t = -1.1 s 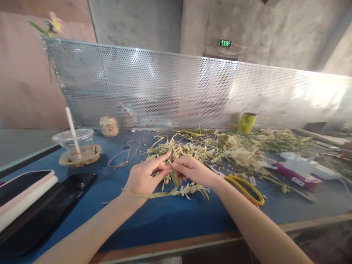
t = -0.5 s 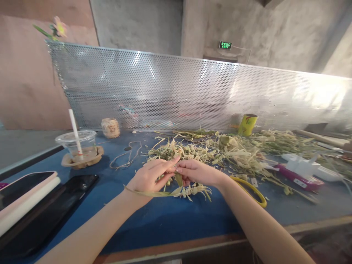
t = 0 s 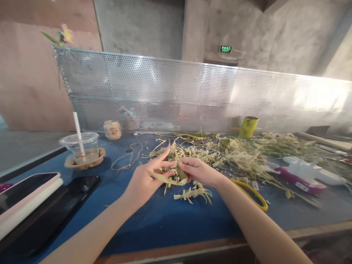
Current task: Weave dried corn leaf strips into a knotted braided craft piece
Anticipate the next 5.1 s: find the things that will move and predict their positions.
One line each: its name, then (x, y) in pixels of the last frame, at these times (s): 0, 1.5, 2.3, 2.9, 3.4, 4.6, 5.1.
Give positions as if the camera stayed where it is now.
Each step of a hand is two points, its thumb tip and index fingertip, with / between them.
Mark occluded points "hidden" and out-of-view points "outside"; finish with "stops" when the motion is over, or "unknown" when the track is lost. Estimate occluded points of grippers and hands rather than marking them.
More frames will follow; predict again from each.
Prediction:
long green corn leaf strip: (179, 178) (182, 190) (178, 186) (183, 194) (186, 199) (180, 172) (181, 188)
left hand: (171, 171)/(169, 147) (175, 172)/(163, 144) (173, 171)/(161, 142) (173, 178)/(169, 148) (172, 168)/(162, 142) (172, 163)/(169, 153) (169, 171)/(166, 146)
right hand: (177, 166)/(182, 175) (178, 173)/(182, 188) (174, 175)/(179, 181) (181, 179)/(183, 187) (173, 180)/(177, 181) (180, 171)/(181, 177) (173, 172)/(178, 179)

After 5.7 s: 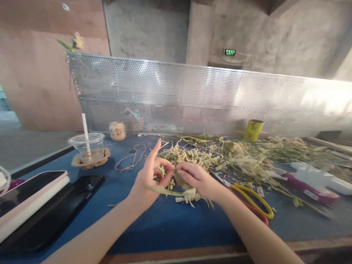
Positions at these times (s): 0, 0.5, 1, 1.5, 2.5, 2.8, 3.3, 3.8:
long green corn leaf strip: (184, 188) (191, 193) (188, 194) (187, 202) (189, 195) (193, 189) (194, 176) (179, 170)
left hand: (170, 170)/(158, 140) (174, 173)/(159, 142) (171, 170)/(158, 140) (172, 179)/(176, 151) (172, 175)/(167, 145) (174, 177)/(165, 145) (180, 191)/(177, 154) (169, 165)/(163, 142)
right hand: (178, 173)/(179, 181) (176, 169)/(180, 174) (178, 171)/(181, 181) (180, 179)/(184, 185) (177, 174)/(179, 181) (182, 163)/(181, 172) (200, 148)/(197, 151) (203, 142)/(199, 149)

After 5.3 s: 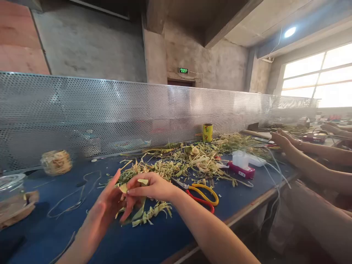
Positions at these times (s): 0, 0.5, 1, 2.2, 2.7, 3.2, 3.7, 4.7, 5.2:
pale corn husk strip: hidden hidden hidden (207, 153) (164, 179) (147, 176) (143, 180) (114, 160) (105, 154)
red and yellow handled scissors: (197, 194) (197, 194) (197, 194) (197, 194) (197, 194) (197, 194) (197, 194) (199, 191) (165, 215)
right hand: (129, 190)/(128, 189) (187, 146)/(187, 144) (204, 152)/(201, 153) (210, 148)/(200, 143) (173, 177)/(153, 166) (150, 180)/(147, 177) (163, 185)/(160, 183) (201, 195)/(202, 183) (161, 212)/(171, 199)

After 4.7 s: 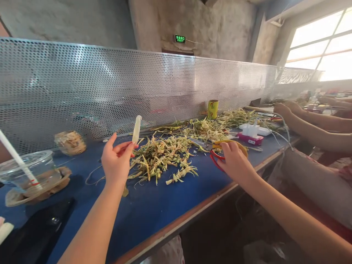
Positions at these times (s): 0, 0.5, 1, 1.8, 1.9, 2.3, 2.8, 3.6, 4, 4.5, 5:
pale corn husk strip: (136, 131) (129, 124) (173, 139) (156, 150) (156, 150) (171, 160) (167, 159) (167, 158) (169, 160) (168, 160) (167, 158)
red and yellow handled scissors: (221, 153) (203, 166) (187, 174) (204, 166) (205, 165) (210, 167) stops
left hand: (136, 142)/(116, 131) (127, 140)/(109, 128) (161, 150)/(147, 132) (155, 148)/(143, 136) (155, 148)/(143, 136) (171, 157)/(163, 141) (165, 160)/(164, 140) (162, 149)/(144, 130) (162, 151)/(144, 132) (161, 153)/(149, 127) (161, 152)/(139, 128)
right hand: (220, 158)/(220, 148) (194, 168)/(198, 160) (180, 178)/(188, 170) (200, 166)/(208, 165) (202, 166)/(210, 165) (175, 160)/(174, 165) (180, 156)/(171, 148) (163, 155)/(164, 160) (167, 155)/(166, 160) (163, 148)/(166, 157) (163, 152)/(166, 161)

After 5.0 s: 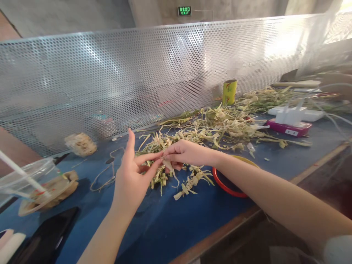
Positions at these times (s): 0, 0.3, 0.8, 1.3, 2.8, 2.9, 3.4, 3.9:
pale corn husk strip: (169, 166) (171, 167) (172, 170) (168, 182) (165, 175) (165, 175) (172, 172) (175, 171)
left hand: (162, 158)/(129, 130) (160, 163)/(147, 133) (162, 165)/(152, 135) (163, 165)/(178, 147) (163, 161)/(118, 132) (162, 163)/(122, 132) (165, 161)/(132, 136) (165, 163)/(136, 133)

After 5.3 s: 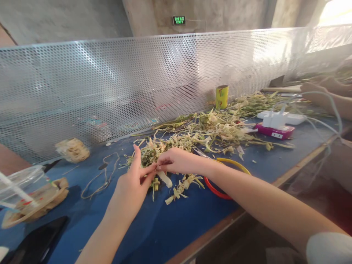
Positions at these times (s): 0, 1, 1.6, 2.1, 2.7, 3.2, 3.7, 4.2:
pale corn husk strip: (164, 177) (160, 174) (164, 180) (165, 175) (166, 179) (163, 184) (163, 181) (164, 185)
left hand: (154, 170)/(136, 144) (156, 167)/(140, 139) (153, 169)/(141, 142) (156, 172)/(139, 141) (155, 176)/(141, 148) (154, 179)/(139, 148) (156, 179)/(140, 148) (158, 181)/(144, 153)
right hand: (161, 168)/(162, 174) (154, 163)/(159, 169) (159, 171)/(162, 172) (155, 170)/(160, 173) (159, 175)/(161, 176) (156, 178)/(159, 178) (157, 175)/(161, 179) (157, 181)/(161, 183)

